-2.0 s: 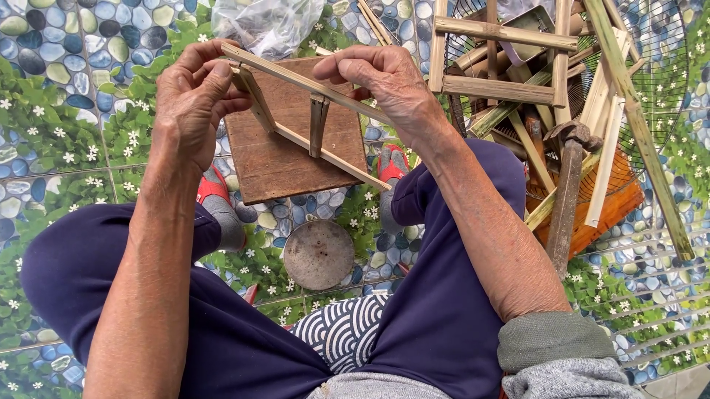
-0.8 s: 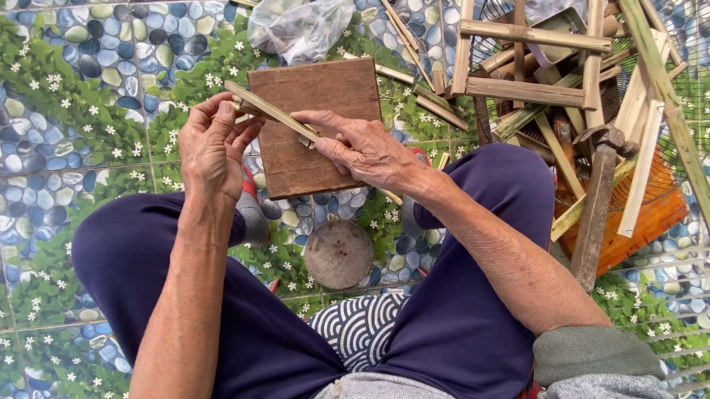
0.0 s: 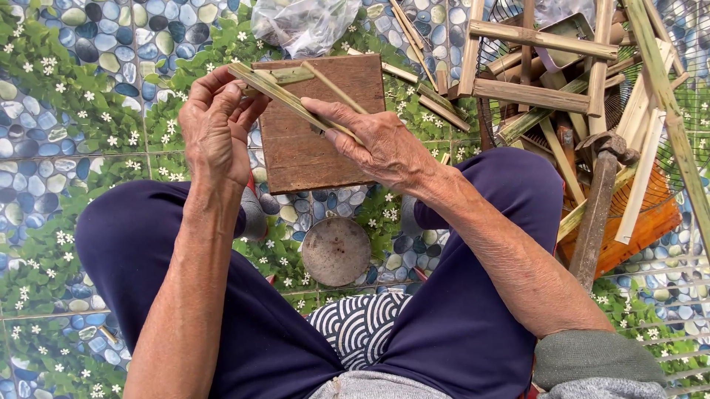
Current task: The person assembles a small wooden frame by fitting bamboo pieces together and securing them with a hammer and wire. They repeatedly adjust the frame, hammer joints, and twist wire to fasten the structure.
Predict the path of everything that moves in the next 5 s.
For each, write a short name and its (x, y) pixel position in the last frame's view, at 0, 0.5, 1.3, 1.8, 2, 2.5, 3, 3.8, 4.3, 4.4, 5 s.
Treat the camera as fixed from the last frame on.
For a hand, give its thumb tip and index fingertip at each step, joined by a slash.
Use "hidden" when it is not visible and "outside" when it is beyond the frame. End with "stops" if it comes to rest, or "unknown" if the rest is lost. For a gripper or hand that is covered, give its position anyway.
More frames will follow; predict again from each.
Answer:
greenish bamboo frame with two rungs: (316, 109) (327, 116) (343, 109) (345, 109) (344, 108) (346, 107) (348, 107) (339, 108) (354, 123) (347, 122) (349, 122)
claw hammer: (597, 204) (597, 204) (597, 204) (597, 204) (597, 204) (597, 204) (597, 204) (597, 204) (597, 204) (597, 204) (644, 208)
left hand: (235, 88)/(227, 72) (245, 118)/(233, 93) (277, 141)/(277, 131) (283, 150)/(284, 139) (284, 149)/(283, 140) (284, 144)/(281, 139) (285, 142)/(283, 142) (286, 162)/(272, 164) (324, 166)/(315, 152) (321, 167)/(314, 157) (353, 181)/(345, 183)
right hand: (332, 140)/(307, 103) (320, 145)/(296, 121) (353, 177)/(323, 147) (354, 170)/(316, 147) (358, 168)/(316, 145) (356, 166)/(316, 144) (351, 164)/(325, 146) (351, 175)/(351, 143) (598, 56)/(597, 43) (630, 116)/(652, 109) (645, 174)/(644, 176)

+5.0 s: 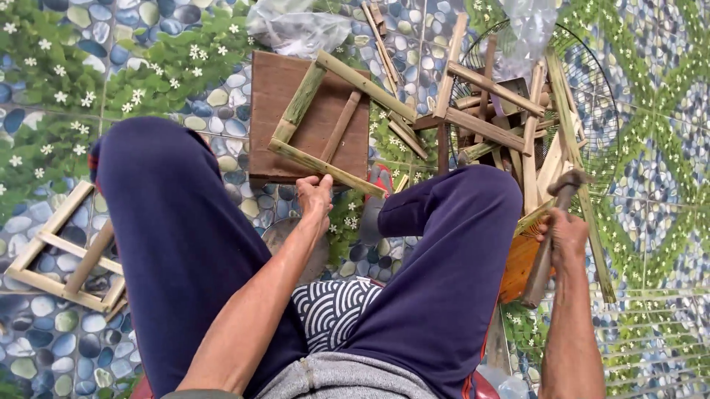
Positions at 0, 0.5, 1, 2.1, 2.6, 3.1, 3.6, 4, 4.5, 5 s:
greenish bamboo frame with two rungs: (333, 124) (338, 126) (340, 118) (341, 114) (332, 114) (335, 107) (334, 110) (337, 108) (344, 115) (347, 122)
claw hammer: (554, 227) (497, 165) (345, 166) (300, 139) (298, 143) (299, 138) (302, 140) (303, 136) (316, 132) (583, 176)
left hand: (327, 178)/(316, 181) (361, 188)/(365, 193) (365, 188)/(374, 197) (348, 189)/(357, 199) (346, 190)/(357, 199) (350, 186)/(358, 187) (349, 190)/(360, 192) (350, 189)/(360, 195) (350, 184)/(356, 199) (322, 185)/(323, 184)
right hand: (549, 210)/(548, 211) (497, 154)/(493, 142) (335, 162)/(338, 159) (313, 152)/(314, 139) (309, 157)/(313, 145) (311, 153)/(312, 138) (311, 154)/(317, 141) (309, 152)/(319, 142) (310, 146)/(322, 137) (571, 142)/(576, 139)

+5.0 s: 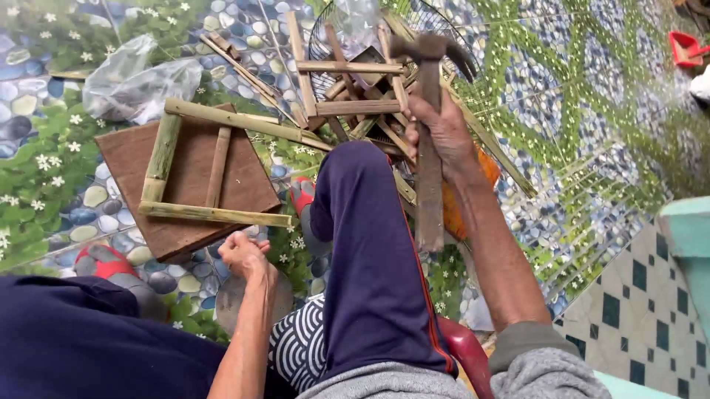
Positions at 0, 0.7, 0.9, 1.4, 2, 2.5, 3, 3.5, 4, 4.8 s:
greenish bamboo frame with two rungs: (209, 166) (209, 166) (209, 166) (209, 166) (228, 165) (227, 168) (222, 170) (223, 173) (224, 167) (221, 165)
claw hammer: (429, 127) (426, 173) (426, 170) (434, 148) stops
left hand: (240, 237)/(242, 235) (193, 157)/(188, 148) (163, 144)/(157, 136) (117, 133)/(112, 121) (185, 188)/(159, 170) (182, 192)/(163, 181) (175, 198)/(156, 190) (180, 170)/(160, 163) (186, 166)/(172, 159) (172, 152)/(169, 159)
right hand: (410, 98)/(417, 91) (418, 162)/(430, 157) (430, 158)/(429, 146) (252, 207)/(252, 192) (251, 225)/(245, 214) (252, 221)/(250, 216) (254, 225)/(251, 218) (250, 204)/(261, 205) (253, 207)/(264, 202) (250, 233)/(253, 221)

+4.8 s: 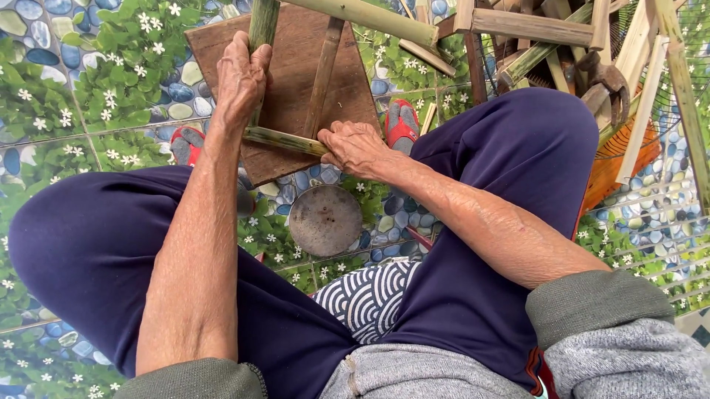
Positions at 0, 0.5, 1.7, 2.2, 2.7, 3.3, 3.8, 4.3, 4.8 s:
greenish bamboo frame with two rungs: (313, 72) (313, 68) (331, 80) (335, 81) (335, 76) (299, 67) (280, 57) (272, 45) (278, 36)
pale brown bamboo frame: (540, 2) (540, 2) (540, 2) (540, 2) (540, 2) (540, 2) (505, 36) (499, 54) (501, 64)
left hand: (266, 45)/(261, 54) (264, 45)/(261, 51) (270, 12)/outside (252, 4)/(256, 6) (243, 27)/(248, 7) (250, 9)/(236, 1) (213, 1)/outside outside outside
right hand: (327, 158)/(333, 145) (326, 154)/(330, 141) (398, 45)/(385, 44) (371, 49)/(368, 47) (366, 52)/(373, 52) outside outside/(474, 2) (473, 11)/(468, 16) (485, 3)/outside

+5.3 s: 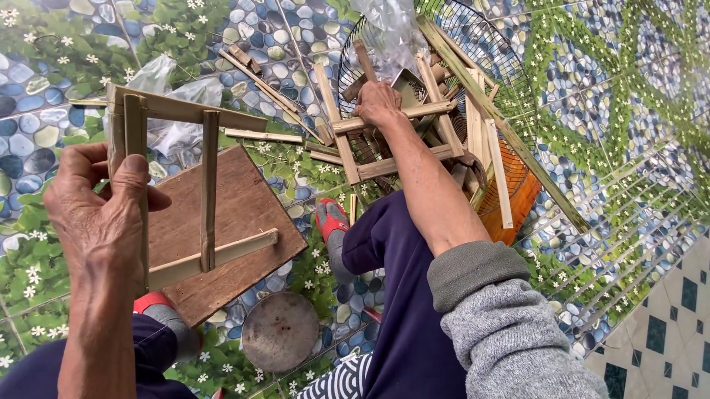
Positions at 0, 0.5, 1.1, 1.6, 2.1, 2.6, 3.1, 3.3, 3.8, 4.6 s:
left hand: (146, 159)/(129, 157) (144, 164)/(128, 160) (145, 159)/(130, 158) (146, 156)/(130, 154) (148, 155)/(130, 151) (140, 153)/(118, 143) (127, 153)/(142, 169) (130, 152)/(144, 169) (131, 151)/(141, 168) (143, 154)/(120, 141)
right hand: (354, 113)/(361, 111) (359, 115)/(360, 113) (360, 114)/(358, 113) (357, 108)/(357, 112) (352, 109)/(351, 104) (359, 107)/(353, 102) (361, 90)/(360, 100) (361, 92)/(358, 94) (358, 76)/(368, 96) (355, 98)/(355, 89)

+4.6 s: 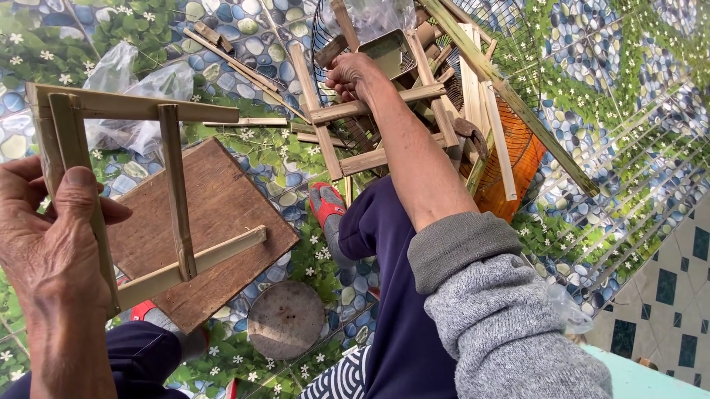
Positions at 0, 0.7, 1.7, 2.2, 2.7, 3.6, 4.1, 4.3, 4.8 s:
greenish bamboo frame with two rungs: (155, 191) (171, 203) (187, 175) (193, 171) (197, 174) (148, 203) (154, 205) (151, 205) (146, 207)
small rectangular metal tin: (387, 55) (387, 55) (387, 55) (387, 55) (387, 55) (371, 49) (376, 58) stops
left hand: (83, 171)/(54, 160) (110, 169)/(99, 163) (159, 133)/(157, 134) (167, 132)/(163, 132) (173, 134)/(170, 134) (83, 181)/(63, 174) (82, 182)/(53, 171) (79, 182)/(55, 172) (80, 179)/(59, 176)
right hand: (329, 80)/(328, 69) (345, 108)/(336, 87) (396, 72)/(389, 59) (393, 73)/(394, 69) (383, 59)/(386, 56) (340, 79)/(342, 80) (314, 79)/(320, 68) (315, 75)/(324, 70) (340, 77)/(336, 82)

